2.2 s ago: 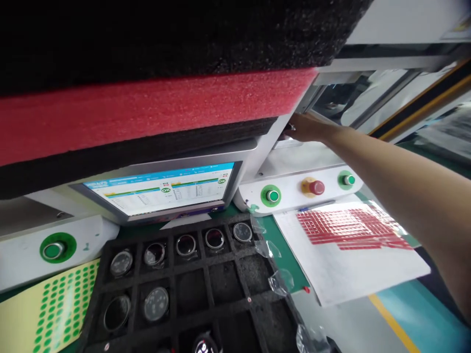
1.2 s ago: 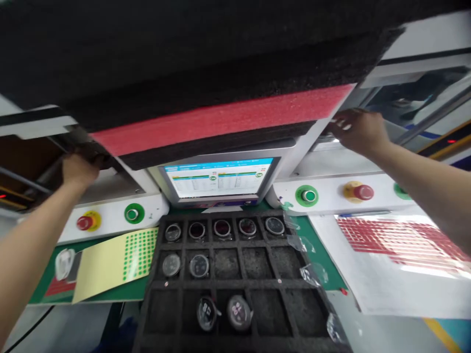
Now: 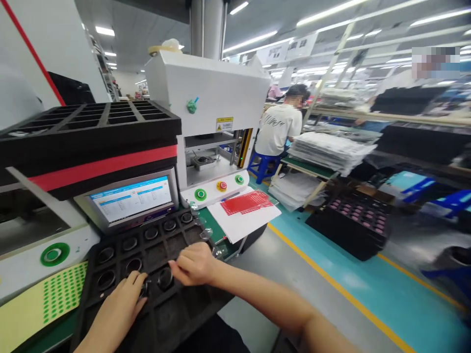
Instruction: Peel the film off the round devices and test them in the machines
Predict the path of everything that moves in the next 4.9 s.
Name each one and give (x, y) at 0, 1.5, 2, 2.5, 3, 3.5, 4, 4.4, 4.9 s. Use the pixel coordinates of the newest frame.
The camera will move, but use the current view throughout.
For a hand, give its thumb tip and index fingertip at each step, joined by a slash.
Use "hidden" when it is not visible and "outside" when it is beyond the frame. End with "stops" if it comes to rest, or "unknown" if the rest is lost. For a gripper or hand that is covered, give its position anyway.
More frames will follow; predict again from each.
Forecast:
round black smartwatch body: (145, 287) outside outside (184, 342) (144, 343) (185, 327) (175, 331) (181, 318) (180, 323)
clear protective film: (219, 252) (219, 252) (219, 252) (219, 252) (226, 253) (209, 297) (191, 322) (181, 330) (182, 329)
left hand: (134, 291)/(147, 278) outside outside outside/(159, 338) (147, 322)/(142, 323) (170, 309)/(186, 316) (169, 316)/(178, 314) (151, 334)/(182, 311) (175, 332)/(184, 325)
right hand: (165, 262)/(183, 270) outside outside (175, 338)/(171, 349) (226, 246)/(235, 234) (208, 283)/(211, 265) (194, 307)/(202, 290) (186, 317)/(194, 295) (186, 316)/(190, 289)

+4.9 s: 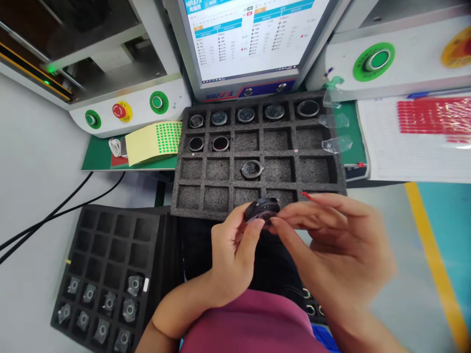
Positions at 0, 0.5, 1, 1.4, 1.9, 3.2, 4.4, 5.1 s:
round black smartwatch body: (262, 211) (247, 137) stops
round black smartwatch body: (252, 169) (252, 169) (252, 169) (252, 169) (252, 169) (242, 161) (281, 198) (285, 208)
round black smartwatch body: (221, 143) (219, 142) (217, 140) (226, 138) (249, 188) (220, 140) stops
clear protective film: (337, 144) (337, 144) (337, 144) (337, 144) (337, 144) (363, 137) (278, 205) (284, 214)
left hand: (261, 220)/(272, 218) (245, 137)/(247, 142) (219, 148)/(218, 136) (233, 141)/(227, 127) (237, 186)/(255, 163) (246, 158)/(246, 164) (291, 207)/(284, 203) (295, 212)/(289, 204)
right hand: (280, 214)/(314, 195) (331, 216)/(384, 201) (332, 210)/(370, 195) (337, 211)/(371, 198) (319, 215)/(356, 198) (368, 132)/(401, 119) (291, 203)/(329, 184) (307, 199)/(329, 181)

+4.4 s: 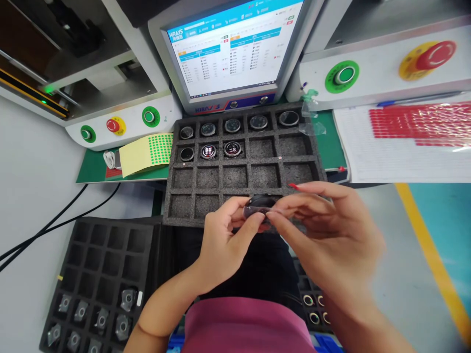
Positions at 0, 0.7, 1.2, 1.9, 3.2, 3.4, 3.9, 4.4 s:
round black smartwatch body: (260, 206) (264, 215) (260, 215) (260, 227) (253, 231) (253, 225) (267, 203) (262, 144)
clear protective film: (259, 212) (265, 220) (258, 214) (271, 237) (264, 238) (264, 233) (272, 206) hidden
left hand: (269, 214)/(265, 210) (271, 219)/(267, 212) (270, 212)/(268, 213) (262, 237)/(268, 218) (255, 240)/(264, 226) (255, 234)/(262, 219) (266, 206)/(263, 200) (260, 144)/(260, 148)
right hand: (268, 210)/(298, 193) (283, 206)/(298, 190) (278, 216)/(300, 194) (283, 232)/(311, 209) (278, 232)/(284, 202) (275, 228)/(318, 189) (315, 219)/(381, 197) (350, 222)/(443, 203)

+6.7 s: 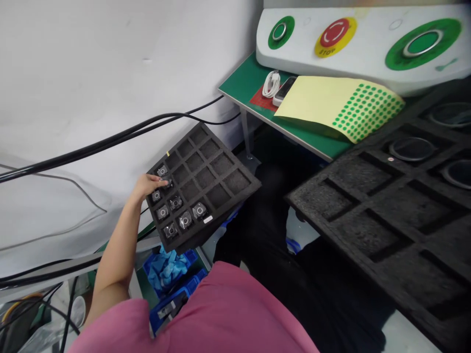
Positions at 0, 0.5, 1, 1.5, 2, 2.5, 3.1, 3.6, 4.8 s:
round black smartwatch body: (162, 171) (190, 160) (237, 143) outside outside outside stops
round black smartwatch body: (169, 183) (189, 169) (241, 135) (393, 155) outside outside outside outside outside

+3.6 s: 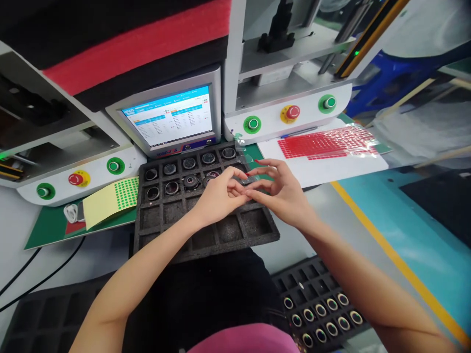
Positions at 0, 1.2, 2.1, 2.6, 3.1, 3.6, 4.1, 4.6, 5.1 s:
round black smartwatch body: (191, 182) (194, 184) (190, 270) (183, 275) (182, 275) (179, 276) (189, 283) (189, 273) (192, 273)
clear protective film: (246, 185) (263, 204) stops
left hand: (252, 198)/(246, 183) (200, 189)/(196, 181) (184, 256)/(206, 255) (174, 259)/(197, 262) (172, 260)/(194, 263) (169, 259)/(193, 263) (192, 258)/(205, 276) (184, 269)/(208, 264) (203, 279)/(214, 264)
right hand: (246, 193)/(258, 165) (265, 206)/(270, 208) (198, 279)/(203, 287) (186, 289)/(193, 302) (186, 288)/(193, 299) (182, 289)/(194, 293) (197, 275)/(192, 258) (198, 272)/(193, 268) (194, 270)/(184, 272)

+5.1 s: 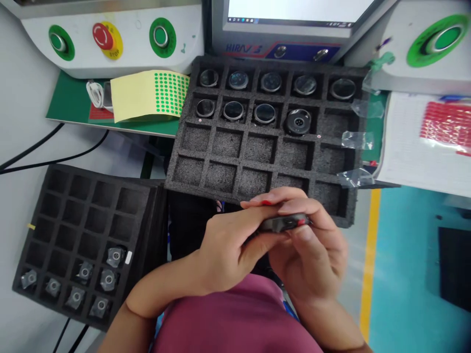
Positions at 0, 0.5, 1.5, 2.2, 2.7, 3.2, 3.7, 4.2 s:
round black smartwatch body: (299, 122) (299, 122) (299, 122) (299, 122) (299, 122) (298, 115) (309, 123) (303, 222)
round black smartwatch body: (285, 223) (286, 233) (276, 237) (267, 209) (251, 94) (255, 91) stops
left hand: (286, 233)/(300, 220) (267, 233)/(306, 219) (256, 230)/(300, 212) (264, 215)/(271, 211) (251, 91)/(247, 93) (301, 115)/(287, 112) (331, 124)/(312, 120) (346, 240)/(360, 225)
right hand: (294, 222)/(279, 218) (296, 226)/(291, 240) (290, 234)/(286, 240) (276, 209)/(263, 202) (352, 183)/(367, 188) (370, 183)/(379, 187) (383, 200)/(410, 204) (336, 213)/(401, 213)

